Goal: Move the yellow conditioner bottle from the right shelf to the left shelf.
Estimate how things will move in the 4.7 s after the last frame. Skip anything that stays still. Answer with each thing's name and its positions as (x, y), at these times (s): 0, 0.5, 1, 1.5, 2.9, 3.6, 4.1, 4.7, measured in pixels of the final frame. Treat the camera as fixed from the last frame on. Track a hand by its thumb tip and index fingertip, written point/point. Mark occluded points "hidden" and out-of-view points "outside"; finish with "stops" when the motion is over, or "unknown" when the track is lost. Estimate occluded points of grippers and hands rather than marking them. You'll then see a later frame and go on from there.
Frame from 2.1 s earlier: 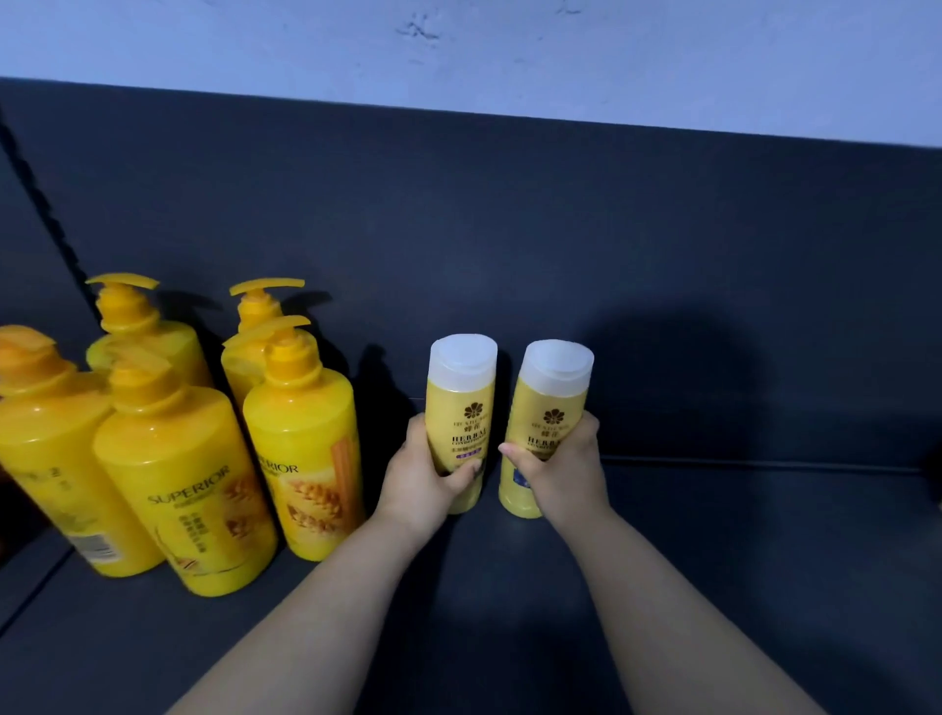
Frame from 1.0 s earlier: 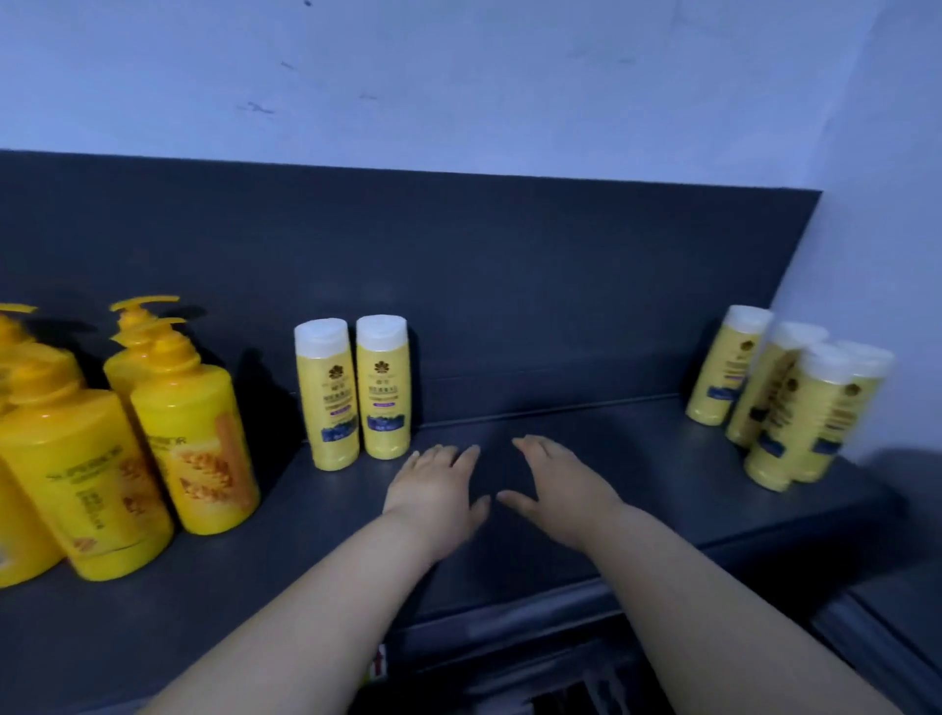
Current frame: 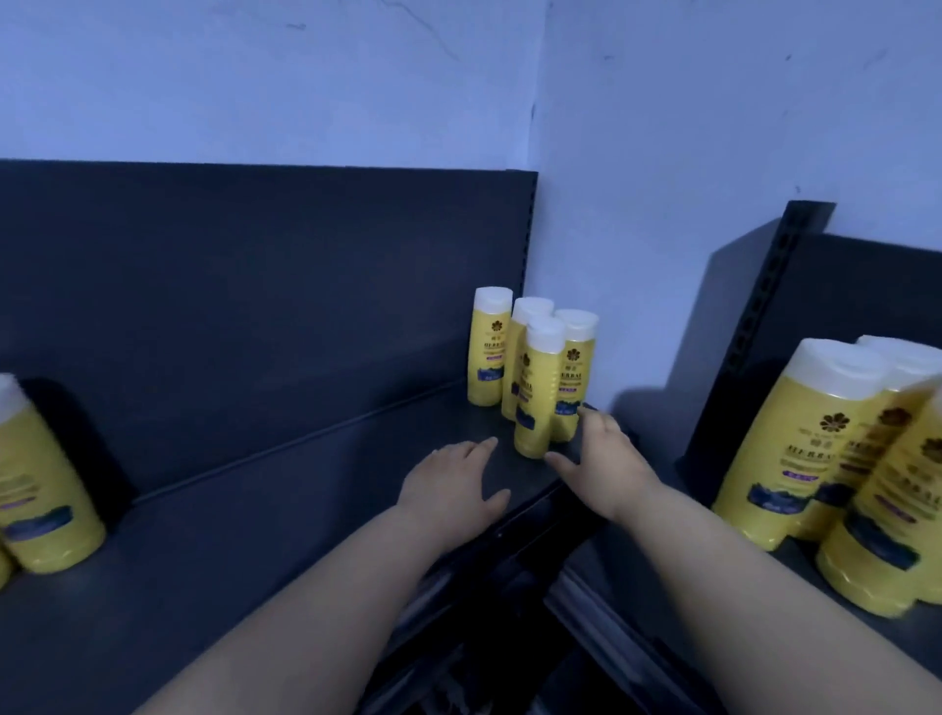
yellow conditioner bottle with white cap: (537, 388) (539, 383) (539, 386) (477, 399) outside outside outside outside
yellow conditioner bottle with white cap: (574, 376) (574, 376) (577, 365) (549, 382) outside outside outside outside
left hand: (514, 483)/(497, 424) (544, 414)/(525, 384) (567, 413)/(533, 380) (507, 427)/(463, 394) outside outside outside outside
right hand: (542, 452)/(575, 403) (567, 394)/(607, 373) (551, 377)/(577, 359) (522, 387)/(565, 368) outside/(40, 551) outside outside/(15, 500) outside/(18, 685)

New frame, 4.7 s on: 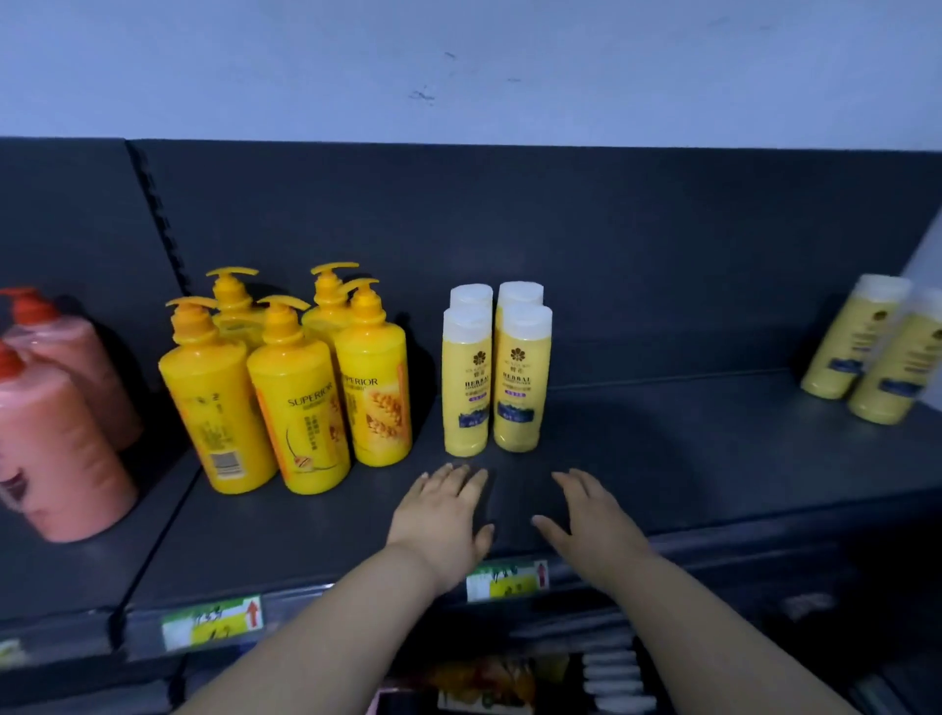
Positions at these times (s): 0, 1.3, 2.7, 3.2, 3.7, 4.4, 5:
yellow conditioner bottle with white cap: (852, 336) (852, 336) (844, 353) (808, 403) (659, 443) (580, 401) (561, 351)
yellow conditioner bottle with white cap: (902, 361) (902, 361) (905, 385) (899, 414) (751, 433) (619, 375) (599, 338)
left hand: (496, 513)/(485, 454) (871, 495)/(850, 438) (858, 383)/(831, 349) (831, 449)/(800, 400) (690, 492)/(648, 439) (600, 433)/(566, 396) (581, 375)/(537, 361)
right hand: (534, 509)/(555, 463) outside (884, 380)/(935, 369) (886, 435)/(937, 401) (736, 464)/(765, 419) (599, 405)/(619, 368) (579, 364)/(604, 343)

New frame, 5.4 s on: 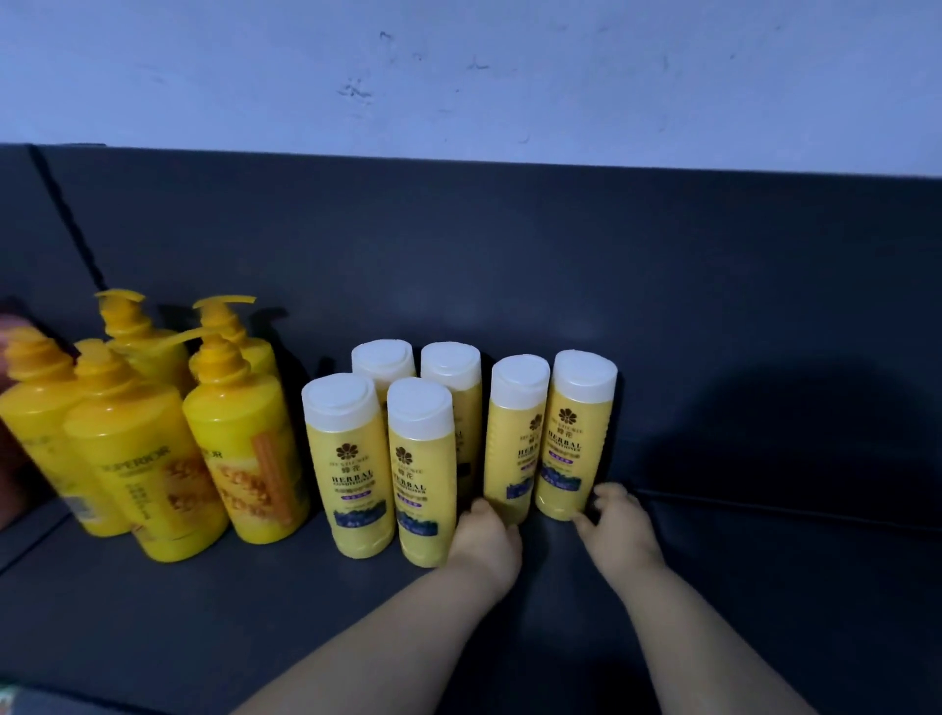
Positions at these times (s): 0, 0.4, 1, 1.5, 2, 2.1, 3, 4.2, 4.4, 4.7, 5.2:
left hand: (509, 522)/(487, 512) (479, 633)/(482, 550) outside unknown
right hand: (572, 513)/(593, 489) (507, 612)/(531, 556) outside unknown

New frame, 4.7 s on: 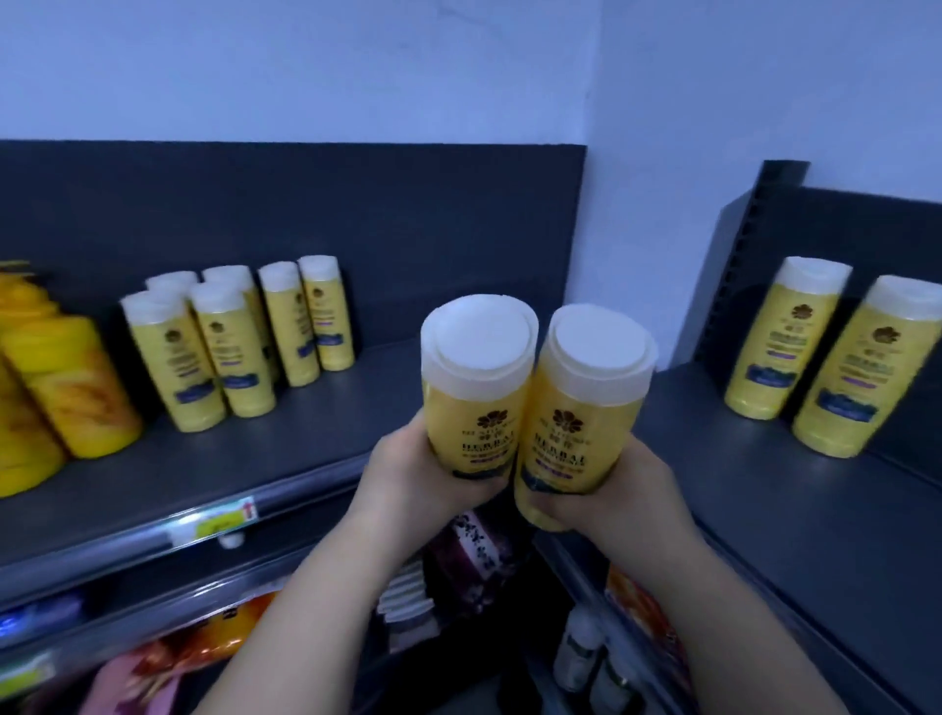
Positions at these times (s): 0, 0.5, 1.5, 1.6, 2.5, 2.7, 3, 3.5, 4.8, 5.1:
yellow conditioner bottle with white cap: (477, 398) (174, 376) (252, 365) (270, 359) (283, 344) stops
yellow conditioner bottle with white cap: (580, 416) (270, 381) (294, 339) (305, 329) (312, 314) stops
left hand: (511, 482)/(476, 419) (235, 446)/(212, 410) (283, 412)/(261, 394) (297, 405)/(272, 389) (279, 395)/(253, 407) (258, 397)/(234, 389) (216, 418)/(199, 380) (282, 475)/(285, 425) (753, 388)/(755, 336) (748, 372)/(749, 329)
right hand: (528, 503)/(555, 447) (250, 456)/(289, 408) (294, 399)/(302, 367) (302, 389)/(309, 361) (319, 375)/(333, 369) (281, 381)/(293, 367) (212, 410)/(230, 367) (291, 480)/(339, 432) (865, 416)/(925, 366) (849, 392)/(924, 364)

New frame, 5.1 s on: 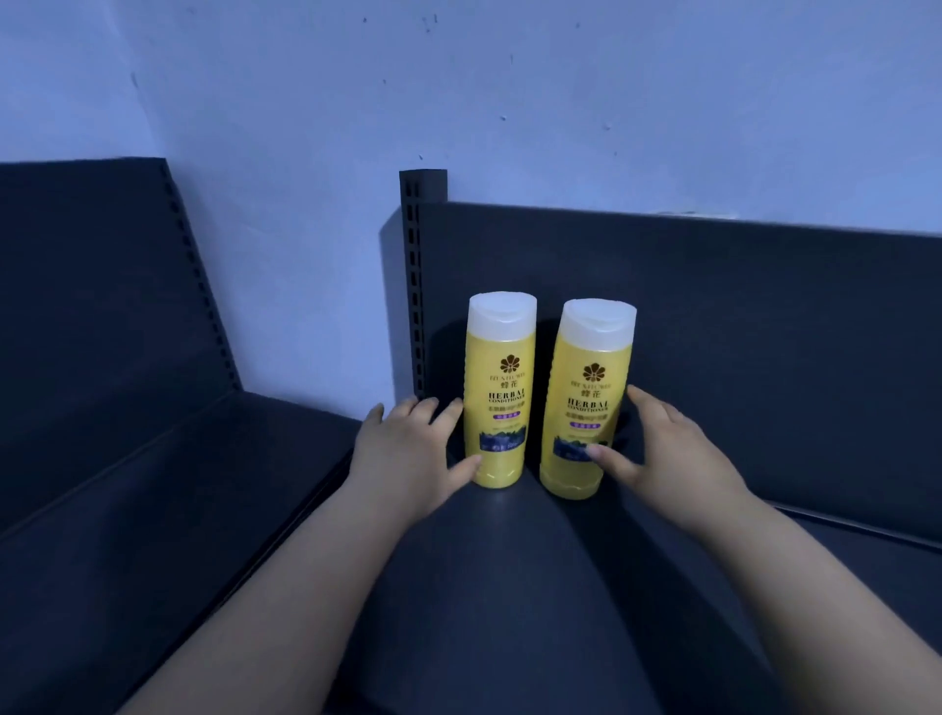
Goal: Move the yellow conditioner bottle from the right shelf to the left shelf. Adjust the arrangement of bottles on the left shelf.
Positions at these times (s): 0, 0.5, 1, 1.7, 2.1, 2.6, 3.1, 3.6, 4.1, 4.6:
yellow conditioner bottle with white cap: (499, 389) (508, 383) (481, 430) hidden hidden hidden hidden hidden hidden hidden
yellow conditioner bottle with white cap: (584, 398) (587, 398) (586, 432) outside hidden hidden outside outside stops
left hand: (483, 451)/(461, 386) (525, 443)/(505, 394) (511, 512)/(476, 453) outside unknown
right hand: (586, 445)/(624, 381) (552, 443)/(595, 413) (542, 505)/(587, 448) unknown

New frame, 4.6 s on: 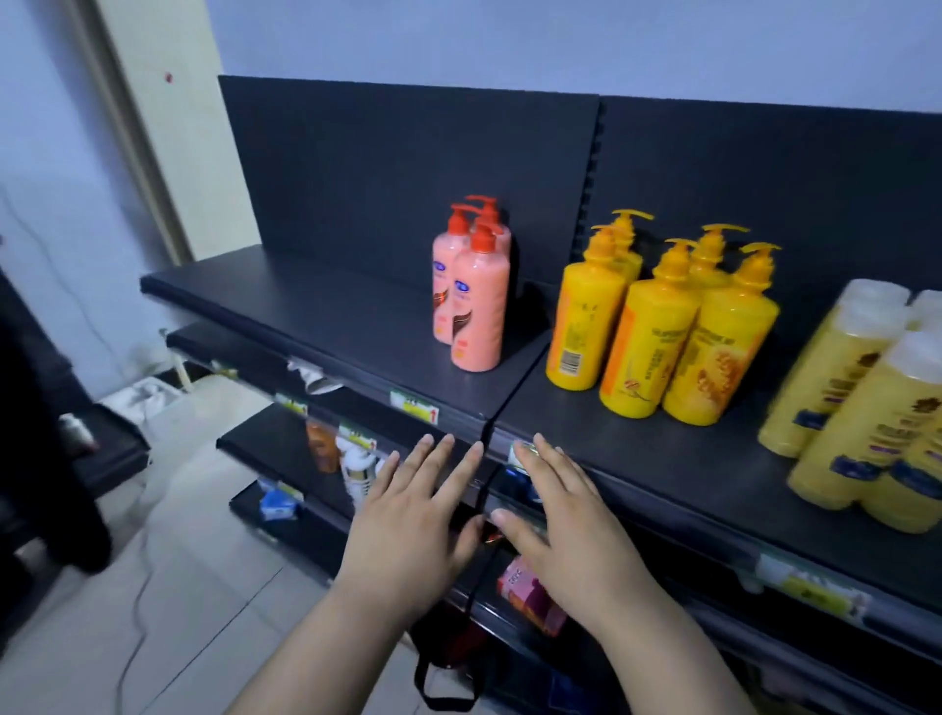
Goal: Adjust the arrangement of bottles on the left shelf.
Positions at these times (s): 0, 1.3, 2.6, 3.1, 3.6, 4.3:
pink pump bottle with red pump: (478, 305) (482, 313) (475, 342) stops
left hand: (480, 525)/(472, 455) (438, 306)/(424, 279) (441, 231)/(457, 207) (444, 232)/(478, 216) (440, 227)/(473, 210) (436, 224)/(470, 208)
right hand: (492, 503)/(512, 427) (459, 305)/(504, 262) (491, 188)/(509, 176) (467, 208)/(481, 200) (475, 221)/(480, 217) (477, 221)/(490, 224)

